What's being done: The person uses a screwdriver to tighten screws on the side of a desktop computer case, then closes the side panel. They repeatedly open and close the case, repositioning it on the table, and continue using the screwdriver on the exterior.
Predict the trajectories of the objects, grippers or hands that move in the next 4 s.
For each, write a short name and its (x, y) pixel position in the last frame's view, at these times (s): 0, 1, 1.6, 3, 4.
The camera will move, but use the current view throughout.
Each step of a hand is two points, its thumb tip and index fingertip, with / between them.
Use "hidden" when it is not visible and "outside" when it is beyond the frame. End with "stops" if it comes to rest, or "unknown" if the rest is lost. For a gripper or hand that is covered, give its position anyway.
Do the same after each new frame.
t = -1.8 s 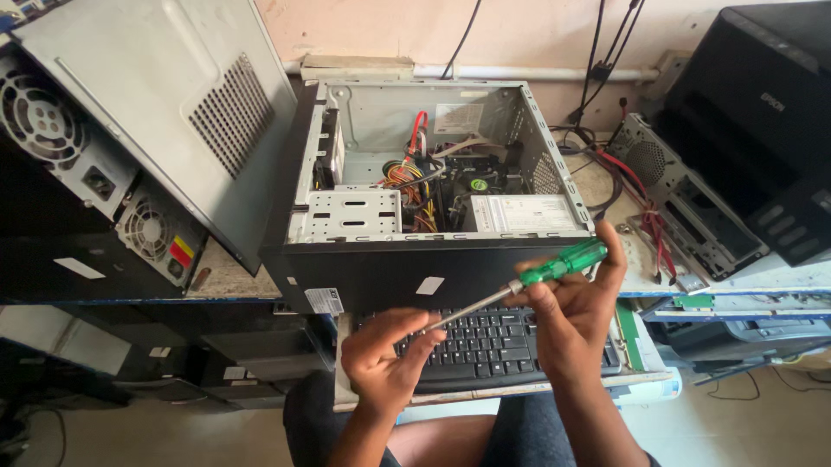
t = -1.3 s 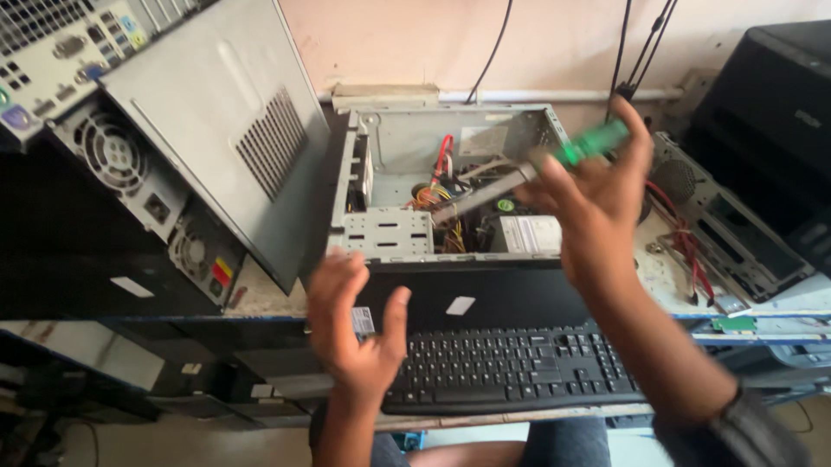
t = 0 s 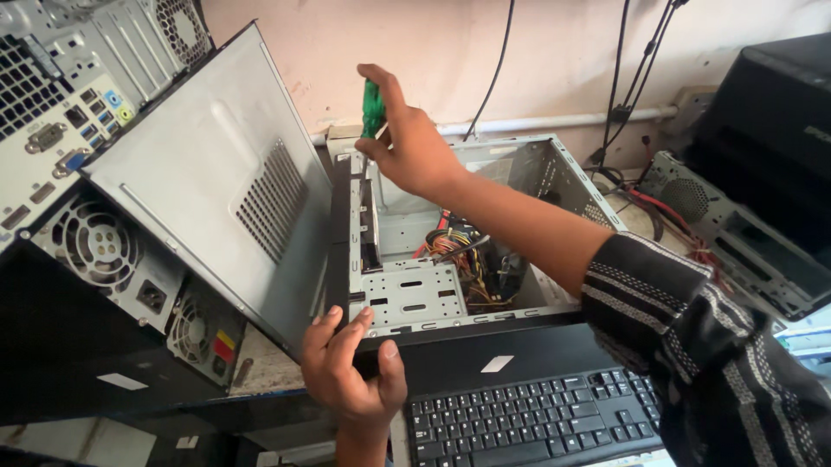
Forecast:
left hand: (390, 338)/(358, 322) (383, 336)/(371, 319) (380, 168)/(369, 165) (375, 170)/(366, 166) (377, 175)/(364, 169)
right hand: (359, 143)/(364, 63) (367, 120)/(365, 56) (362, 117)/(360, 78) (359, 111)/(353, 55) (356, 116)/(354, 84)

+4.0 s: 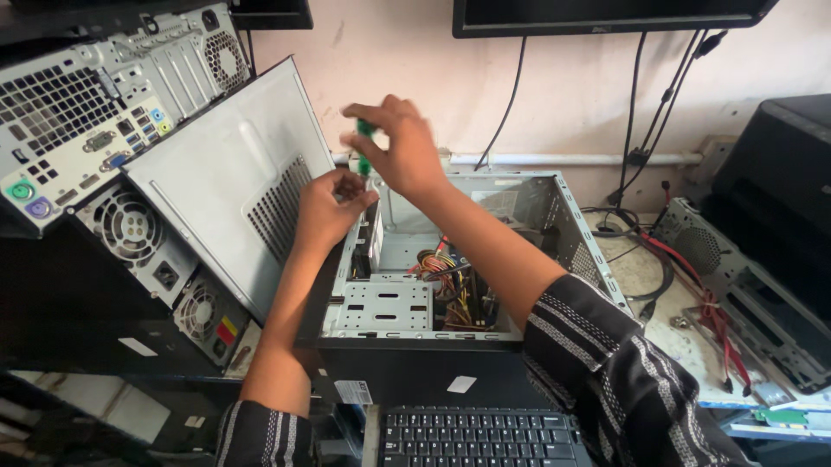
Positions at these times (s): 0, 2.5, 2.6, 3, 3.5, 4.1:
green-handled screwdriver: (365, 153) outside outside outside outside (461, 174)
right hand: (352, 141)/(352, 113) (713, 464)/(702, 450) (713, 465)/(703, 451) outside/(691, 460) outside (415, 211)/(416, 202)

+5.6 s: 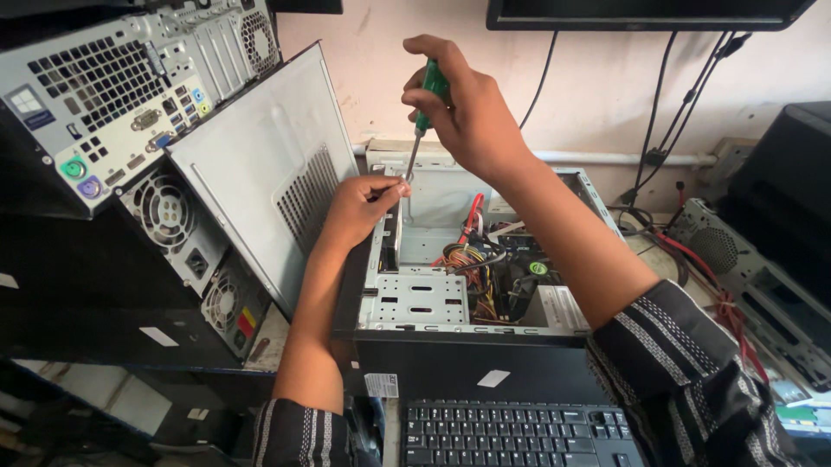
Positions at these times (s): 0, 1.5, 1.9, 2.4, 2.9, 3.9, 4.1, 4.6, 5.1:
green-handled screwdriver: (423, 119) (444, 103) (445, 112) (413, 138) (407, 144) (407, 152) (413, 154) (404, 152) (395, 158)
left hand: (404, 190)/(406, 188) (403, 193)/(406, 192) (394, 181)/(403, 183) (381, 172)/(401, 186) (385, 175)/(400, 191) (398, 195)/(400, 192) (398, 197)/(400, 191) (395, 194)/(399, 196) (402, 200)/(395, 199)
right hand: (410, 95)/(411, 45) (436, 100)/(468, 36) (439, 106)/(474, 48) (402, 147)/(419, 85) (396, 154)/(412, 95) (399, 130)/(403, 100) (416, 122)/(413, 95) (400, 130)/(396, 94) (389, 136)/(385, 100)

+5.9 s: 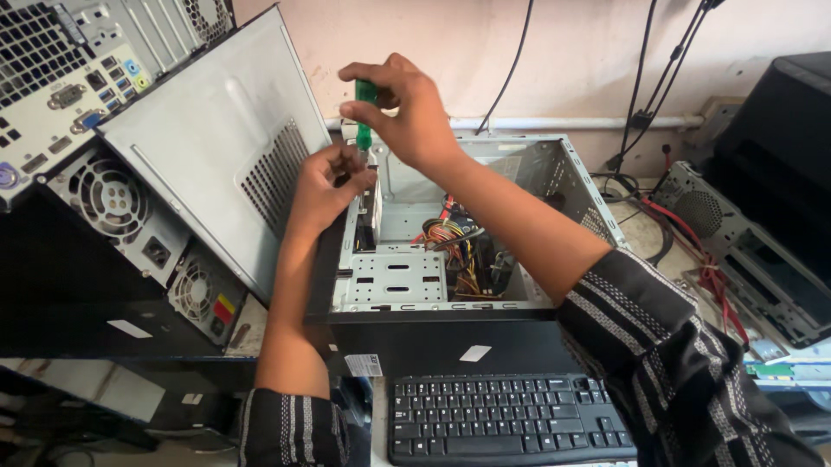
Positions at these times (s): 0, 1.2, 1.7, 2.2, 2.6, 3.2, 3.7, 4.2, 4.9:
green-handled screwdriver: (365, 130) (363, 130) (367, 133) (365, 129) (363, 133) (362, 127) (364, 133) (366, 132) (718, 163)
left hand: (372, 175)/(363, 169) (362, 169)/(372, 170) (367, 169)/(367, 164) (369, 172)/(371, 168) (371, 176)/(372, 178) (369, 176)/(372, 177) (369, 176)/(372, 178) (370, 178)/(373, 179) (348, 169)/(357, 169)
right hand: (354, 106)/(344, 71) (349, 113)/(343, 70) (350, 111)/(344, 70) (359, 113)/(342, 65) (357, 105)/(343, 71) (353, 111)/(344, 69) (359, 115)/(341, 76) (357, 122)/(353, 79) (761, 203)/(808, 198)

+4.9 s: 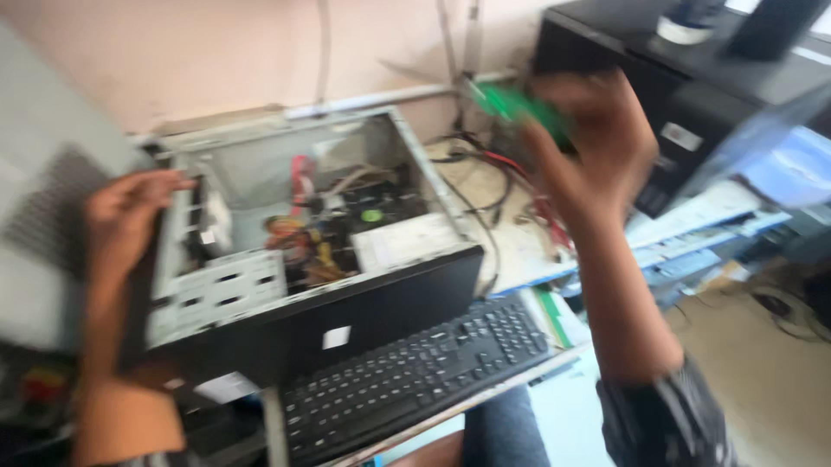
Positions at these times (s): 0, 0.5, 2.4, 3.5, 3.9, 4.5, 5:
green-handled screwdriver: (493, 101) (558, 250) (542, 233) hidden hidden hidden hidden
vented computer side panel: (52, 195) (52, 195) (28, 225) (168, 98) (277, 182) (300, 200) (325, 199)
left hand: (159, 182)/(175, 179) (114, 262)/(133, 222) (55, 326)/(57, 345) (73, 258)/(50, 220) (274, 251)/(277, 224) (327, 293)/(334, 260) (382, 287)/(375, 252)
right hand: (522, 130)/(552, 117) (574, 280)/(580, 277) (517, 281)/(514, 270) (296, 205)/(299, 189) (396, 56)/(369, 85) (396, 178)/(401, 148) (425, 179)/(433, 156)

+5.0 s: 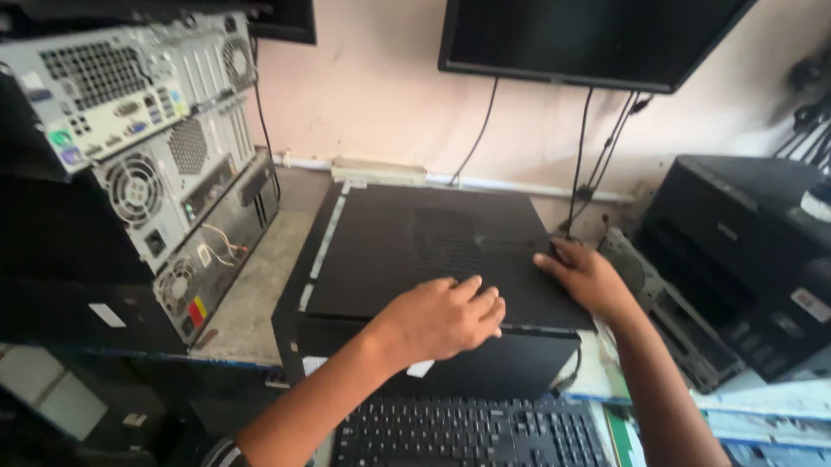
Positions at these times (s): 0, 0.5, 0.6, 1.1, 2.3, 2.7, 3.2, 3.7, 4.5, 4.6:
left hand: (490, 332)/(493, 302) (490, 333)/(494, 304) (496, 333)/(494, 315) (375, 252)/(340, 232) (338, 233)/(311, 217) (355, 253)/(318, 213) (350, 250)/(318, 219) (332, 233)/(326, 212) (272, 347)/(264, 343) (275, 349)/(261, 346)
right hand: (538, 263)/(547, 249) (542, 261)/(555, 241) (543, 260)/(553, 240) (533, 260)/(539, 252) (533, 261)/(547, 251) (532, 261)/(544, 249) (584, 241)/(570, 248) (555, 218)/(539, 231) (585, 387)/(580, 373) (589, 378)/(583, 362)

